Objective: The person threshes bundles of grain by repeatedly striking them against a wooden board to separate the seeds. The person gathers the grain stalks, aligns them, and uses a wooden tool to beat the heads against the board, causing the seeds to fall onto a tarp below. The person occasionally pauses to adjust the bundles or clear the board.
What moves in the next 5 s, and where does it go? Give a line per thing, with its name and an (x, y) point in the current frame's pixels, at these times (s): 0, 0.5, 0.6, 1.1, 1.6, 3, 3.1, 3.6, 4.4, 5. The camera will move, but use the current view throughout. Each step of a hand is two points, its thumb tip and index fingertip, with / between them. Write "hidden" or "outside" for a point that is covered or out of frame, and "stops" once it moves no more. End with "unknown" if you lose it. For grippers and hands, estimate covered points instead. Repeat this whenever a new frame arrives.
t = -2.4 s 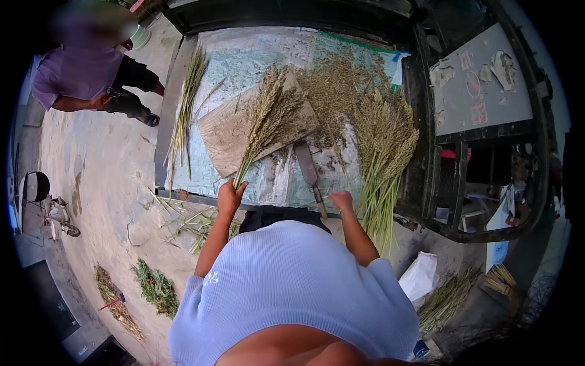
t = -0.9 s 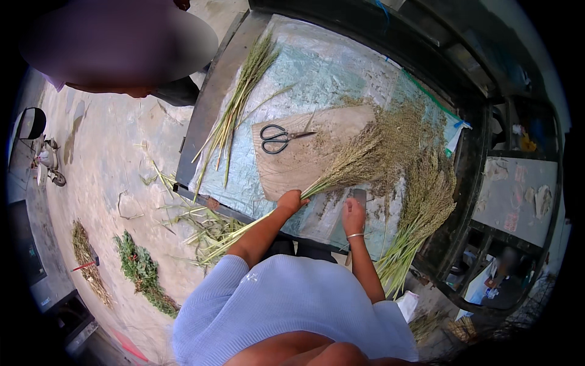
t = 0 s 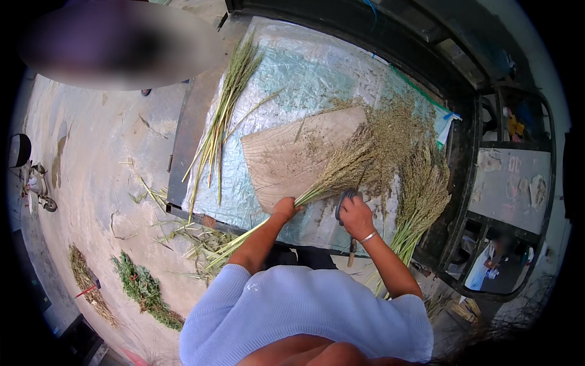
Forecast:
bundle of sorghum stalks: (318, 189) (306, 184) (306, 183) (308, 187) (328, 177) (316, 176) (315, 175) (296, 180) (287, 185) (285, 184)
cleaver with wooden handle: (354, 242) (354, 242) (354, 242) (354, 242) (357, 221) (378, 178) (352, 195) (382, 160) (358, 178) (341, 195)
black scissors: (351, 197) (374, 243) (374, 243) (384, 240) stops
left hand: (302, 208)/(294, 205) (293, 206)/(284, 204) (292, 207)/(284, 206) (299, 213)/(290, 213) (317, 203)/(304, 199) (300, 197)/(289, 196) (297, 196)/(285, 196) (278, 202)/(269, 201) (266, 211)/(260, 210) (259, 205)/(253, 202)
right hand: (343, 212)/(343, 211) (365, 259)/(366, 257) (364, 258)/(365, 256) (367, 254)/(370, 248) (344, 234)/(351, 232) (364, 186)/(373, 188) (339, 195)/(347, 195) (370, 168)/(376, 170) (347, 183)/(354, 184) (324, 191)/(331, 190)

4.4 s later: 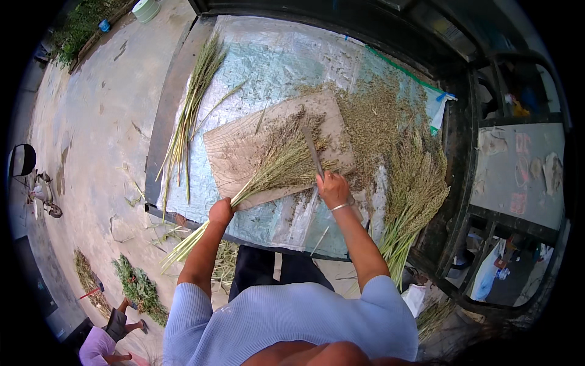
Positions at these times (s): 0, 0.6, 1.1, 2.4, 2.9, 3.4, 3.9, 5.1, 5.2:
bundle of sorghum stalks: (258, 182) (255, 181) (251, 181) (256, 183) (257, 180) (257, 180) (250, 180) (245, 183) (244, 183)
cleaver with wooden handle: (319, 167) (301, 187) (328, 158) (292, 190) (286, 184) (330, 155) (327, 134) (330, 137) (321, 144)
left hand: (236, 209)/(229, 208) (229, 203)/(222, 200) (224, 201)/(218, 199) (243, 209)/(234, 213) (248, 199)/(245, 211) (249, 199)/(245, 209) (241, 200)/(236, 209) (235, 203)/(229, 212) (236, 203)/(230, 212)
right hand: (317, 177)/(325, 177) (289, 185)/(297, 185) (324, 166)/(331, 168) (295, 199)/(304, 200) (282, 185)/(290, 185) (325, 165)/(333, 168) (322, 145)/(330, 148) (323, 148)/(331, 151) (315, 156)/(323, 158)

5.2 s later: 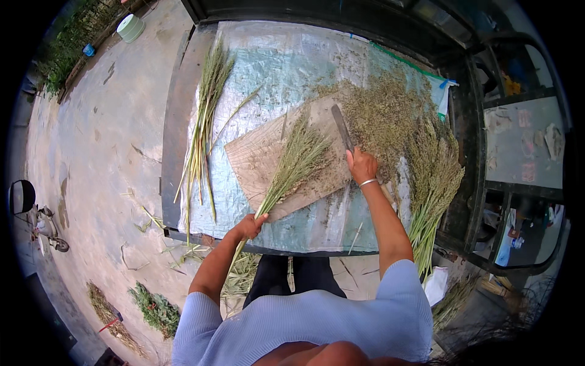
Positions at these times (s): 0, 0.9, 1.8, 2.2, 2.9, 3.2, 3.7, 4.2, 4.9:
cleaver with wooden handle: (348, 144) (307, 178) (311, 195) (348, 139) (354, 139) (317, 184) (319, 204) (331, 203) (389, 211)
right hand: (344, 155)/(352, 157) (307, 190)/(314, 186) (312, 192)/(320, 190) (348, 149)/(355, 151) (350, 152)/(357, 154) (319, 189)/(327, 187) (315, 203)/(322, 199) (331, 208)/(339, 206) (384, 222)/(390, 221)

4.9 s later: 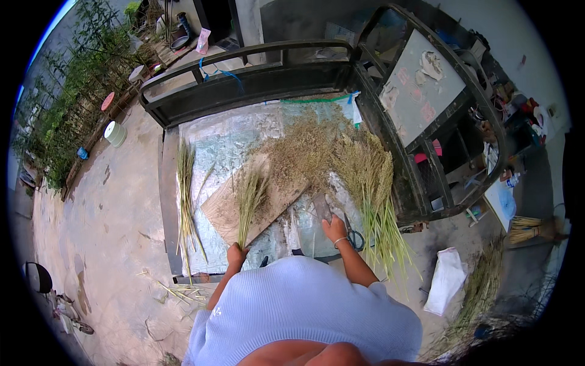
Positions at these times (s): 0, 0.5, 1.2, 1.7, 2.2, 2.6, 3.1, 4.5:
bundle of sorghum stalks: (244, 224) (248, 225) (241, 247) (246, 237) (246, 218) (251, 225) (251, 227) (258, 221)
cleaver with wooden handle: (324, 213) (323, 199) hidden hidden (301, 212) (266, 221) (274, 193) (283, 216)
left hand: (248, 250)/(240, 251) (252, 254)/(241, 249) (242, 251)/(241, 250) (252, 242)/(246, 242) (247, 235)/(248, 240) (247, 237)/(247, 246) (246, 239)/(245, 247) (252, 236)/(257, 247)
right hand: (323, 222)/(331, 221) (321, 198)/(323, 204) (311, 198)/(317, 197) (301, 206)/(308, 202) (305, 221)/(310, 215) (268, 224)/(272, 218) (279, 200)/(283, 197) (285, 221)/(290, 216)

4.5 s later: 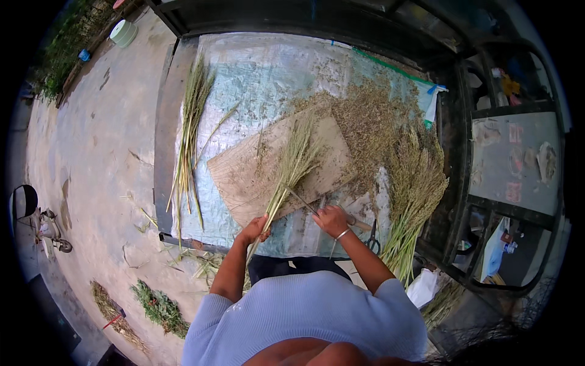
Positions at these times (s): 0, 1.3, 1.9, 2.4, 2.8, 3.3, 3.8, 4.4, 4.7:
bundle of sorghum stalks: (278, 197) (269, 201) (268, 198) (279, 194) (282, 197) (302, 199) (301, 208) (294, 208) (292, 209)
cleaver with wooden handle: (315, 212) (305, 204) (301, 196) (318, 191) (320, 192) (329, 200) stops
left hand: (266, 214)/(268, 228) (259, 219)/(257, 227) (257, 219)/(256, 229) (271, 219)/(271, 230) (279, 220)/(277, 227) (293, 226)/(290, 234) (287, 225)/(296, 234) (280, 218)/(291, 225) (277, 217)/(292, 230)
right hand: (314, 215)/(322, 211) (303, 199)/(307, 194) (302, 196)/(308, 192) (317, 204)/(324, 203) (313, 204)/(320, 203) (296, 201)/(296, 201) (298, 207)/(296, 205) (294, 205)/(292, 200) (291, 208)/(286, 198)

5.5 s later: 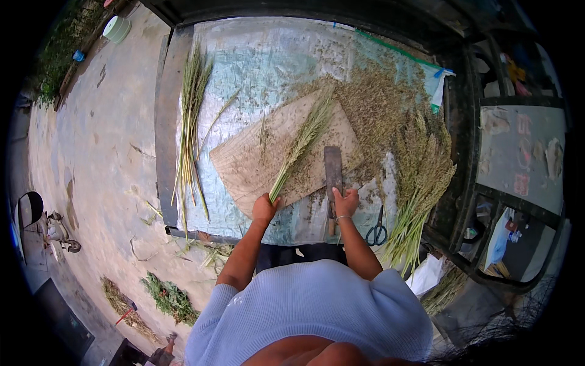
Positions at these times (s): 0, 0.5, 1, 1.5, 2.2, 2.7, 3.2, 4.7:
bundle of sorghum stalks: (283, 174) (277, 173) (275, 172) (274, 173) (268, 176) (268, 175) (270, 174) (283, 187)
cleaver with wooden handle: (335, 181) (304, 181) (335, 139) (330, 142) (317, 162) (325, 157) (337, 162) (314, 194)
left hand: (280, 198)/(271, 201) (270, 195)/(265, 195) (269, 194)/(263, 195) (267, 195)/(263, 198) (251, 184)/(250, 184) (251, 183)/(249, 184) (252, 182)/(250, 183) (271, 195)/(274, 202)
right hand: (333, 188)/(344, 191) (307, 194)/(314, 191) (333, 152)/(339, 152) (327, 156)/(335, 157) (318, 172)/(327, 174) (327, 168)/(336, 172) (336, 170)/(344, 174) (318, 203)/(328, 202)

